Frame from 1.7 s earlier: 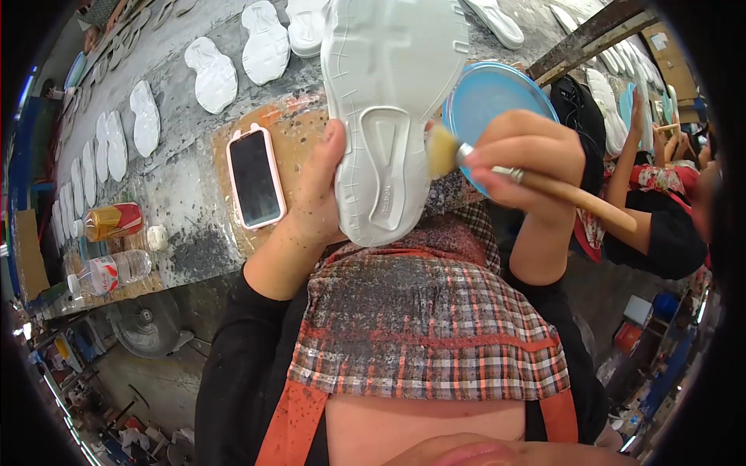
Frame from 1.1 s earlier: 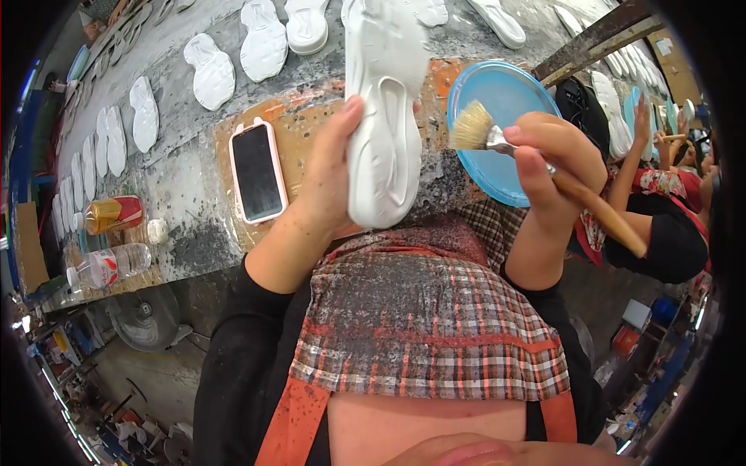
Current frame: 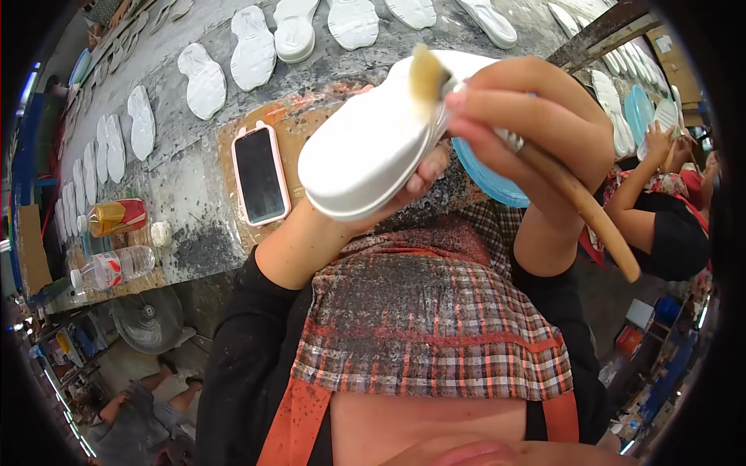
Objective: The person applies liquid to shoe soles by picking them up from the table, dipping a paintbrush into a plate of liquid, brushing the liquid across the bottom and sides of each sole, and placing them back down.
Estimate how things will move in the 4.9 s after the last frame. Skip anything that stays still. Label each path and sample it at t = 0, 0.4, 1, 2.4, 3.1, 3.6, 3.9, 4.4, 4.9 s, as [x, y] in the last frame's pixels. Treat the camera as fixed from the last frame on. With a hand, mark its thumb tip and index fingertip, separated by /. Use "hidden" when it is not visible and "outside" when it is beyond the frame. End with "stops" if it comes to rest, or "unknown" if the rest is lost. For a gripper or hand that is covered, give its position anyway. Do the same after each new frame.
wooden-handled paintbrush: [530, 154] [564, 167] [556, 173] [538, 154] [512, 231] [526, 227] [521, 202] [528, 198] [572, 120]
white shoe sole: [385, 134] [317, 113] [398, 128] [360, 115] [358, 71] [357, 79] [360, 87] [352, 89] [407, 104]
left hand: [354, 85]/[435, 103] [344, 128]/[322, 80] [342, 110]/[415, 110] [296, 93]/[376, 75] [282, 95]/[385, 30] [275, 78]/[359, 25] [294, 69]/[364, 34] [281, 72]/[367, 38] [323, 79]/[422, 67]
right hand: [472, 132]/[469, 103] [528, 135]/[527, 150] [512, 168]/[518, 141] [503, 147]/[511, 166] [433, 192]/[451, 165] [460, 180]/[468, 175] [458, 206]/[466, 176] [479, 173]/[482, 166] [521, 84]/[517, 95]

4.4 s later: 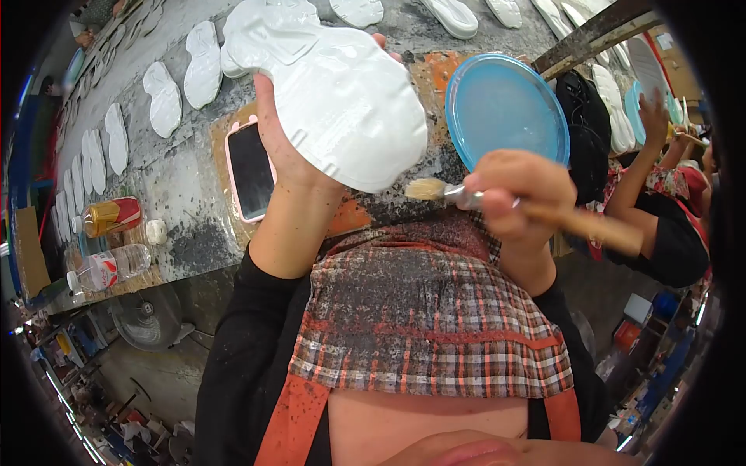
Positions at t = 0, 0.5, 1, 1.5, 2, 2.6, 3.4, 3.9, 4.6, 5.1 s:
wooden-handled paintbrush: [525, 209] [575, 125] [554, 141] [548, 158] [546, 158] [560, 165] [540, 173] [553, 171] [502, 268] [561, 186]
white shoe sole: [332, 93] [400, 109] [212, 141] [111, 142] stops
white shoe sole: [232, 56] [232, 56] [232, 56] [232, 56] [241, 29] [419, 117] [411, 84] [366, 103] [331, 123] [401, 122]
left hand: [262, 74]/[355, 33] [304, 81]/[413, 63] [175, 126]/[205, 102] [184, 81]/[188, 82] [224, 39]/[231, 34] [422, 173]/[412, 101] [421, 157]/[405, 79] [299, 96]/[384, 86] [207, 166]/[356, 22] [267, 78]/[400, 47]
right hand: [472, 181]/[476, 172] [521, 84]/[517, 95] [530, 108]/[518, 120] [522, 134]/[513, 142] [506, 144]/[512, 165] [503, 135]/[523, 108] [496, 145]/[500, 136] [509, 148]/[511, 164] [443, 277]/[455, 244] [500, 192]/[510, 171]

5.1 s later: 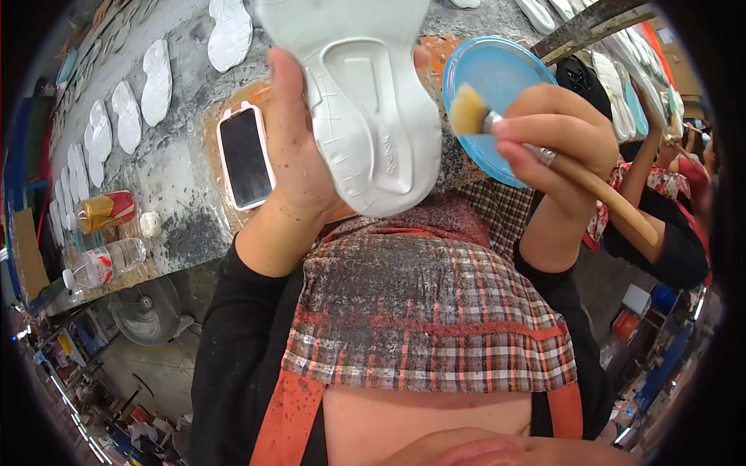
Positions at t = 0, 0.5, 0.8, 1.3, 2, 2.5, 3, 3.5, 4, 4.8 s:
wooden-handled paintbrush: [559, 164] [577, 161] [534, 181] [524, 187] [575, 139] [563, 154] [555, 183] [597, 144] [570, 147] [493, 224]
white shoe sole: [364, 82] [400, 98] [388, 95] [351, 86] [370, 75] [362, 103] [407, 114] [423, 107] [360, 93] [356, 48]
left hand: [245, 60]/[385, 23] [327, 65]/[420, 65] [342, 41]/[400, 45] [276, 55]/[353, 34] [323, 73]/[371, 51] [321, 64]/[396, 59] [353, 75]/[423, 49] [349, 81]/[424, 69] [300, 64]/[392, 48] [280, 71]/[389, 2]
right hand: [494, 171]/[504, 147] [509, 145]/[520, 130] [469, 176]/[486, 137] [462, 173]/[471, 141] [536, 104]/[538, 111] [523, 131]/[526, 139] [498, 174]/[502, 146] [553, 125]/[566, 107] [535, 117]/[536, 132] [429, 182]/[442, 146]

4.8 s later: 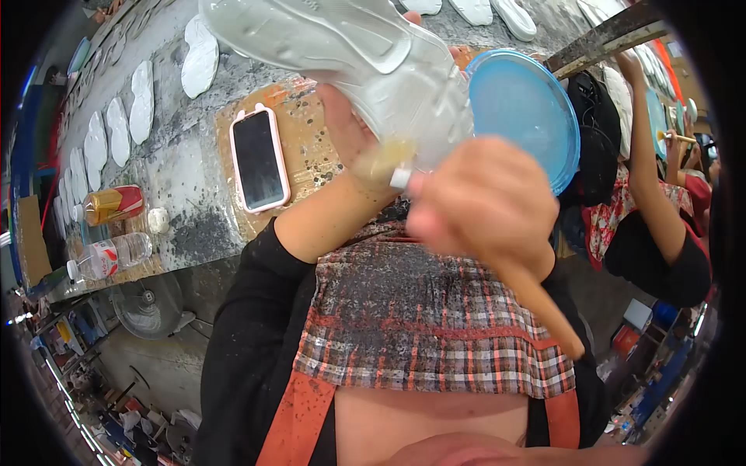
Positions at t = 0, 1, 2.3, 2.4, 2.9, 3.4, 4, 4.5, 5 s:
wooden-handled paintbrush: [484, 242] [518, 201] [570, 130] [569, 133] [557, 155] [557, 161] [560, 172] [546, 181] [570, 161]
white shoe sole: [361, 64] [352, 74] [284, 137] [226, 117] [148, 103] stops
white shoe sole: [297, 26] [297, 26] [297, 26] [297, 26] [297, 26] [324, 32] [425, 115] [440, 120] [375, 119]
left hand: [287, 85]/[394, 17] [264, 63]/[347, 4] [253, 100]/[298, 75] [189, 100]/[232, 71] [252, 38]/[254, 39] [291, 8]/[307, 6] [407, 155]/[418, 103] [430, 165]/[441, 97] [325, 93]/[382, 80]
right hand: [424, 200]/[438, 165] [472, 183]/[477, 160] [543, 90]/[528, 100] [539, 95]/[526, 106] [527, 130]/[524, 134] [509, 145]/[515, 162] [506, 147]/[522, 112] [491, 151]/[511, 128] [522, 134]/[523, 142]

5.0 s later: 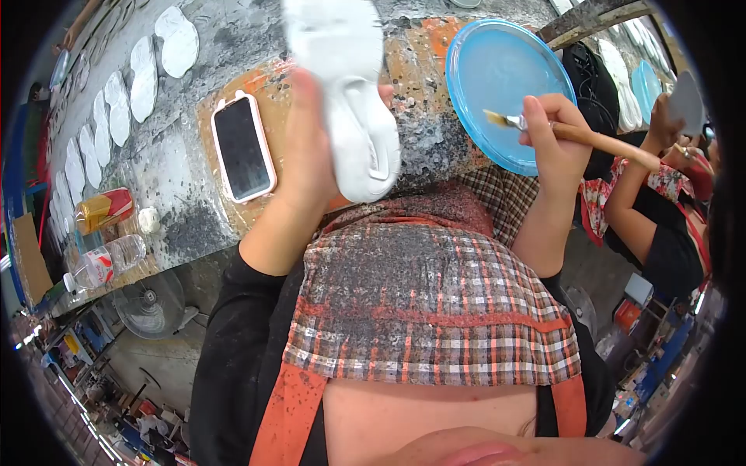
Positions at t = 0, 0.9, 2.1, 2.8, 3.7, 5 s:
wooden-handled paintbrush: [571, 133] [545, 196] [582, 140] [528, 156] [595, 126] [520, 244]
white shoe sole: [350, 93] [371, 81] [415, 83] [394, 84] [379, 80] [449, 104]
left hand: [297, 72]/[362, 53] [284, 57]/[399, 38] [351, 70]/[433, 75] [361, 47]/[388, 46] [302, 52]/[389, 34] [330, 46]/[469, 35]
right hand: [518, 103]/[520, 112] [475, 193]/[480, 175] [519, 122]/[526, 108] [454, 140]/[470, 109] [547, 76]/[554, 67] [461, 249]/[472, 191]

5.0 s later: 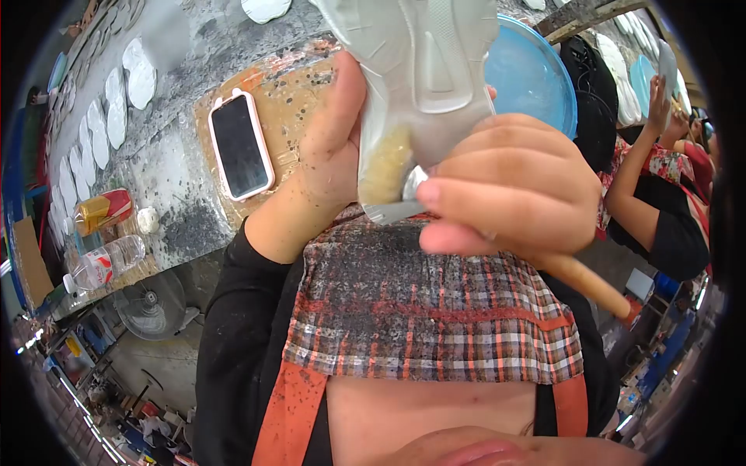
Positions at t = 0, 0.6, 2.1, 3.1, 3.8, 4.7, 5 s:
wooden-handled paintbrush: [507, 236] [584, 116] [519, 223] [570, 93] [590, 75] [566, 123] [543, 123]
white shoe sole: [420, 93] [366, 108] [345, 54] [354, 75] [383, 97] [146, 78] [146, 78]
left hand: [309, 44]/[452, 27] [290, 54]/[390, 38] [243, 33]/outside [248, 35]/outside [298, 49]/[406, 35] [312, 1]/outside outside
right hand: [446, 242]/[454, 183] [539, 82]/[542, 80] [461, 159]/[467, 152] [524, 63]/[516, 75] [548, 31]/[533, 46] [519, 96]/[520, 108] [496, 98]/[498, 117]

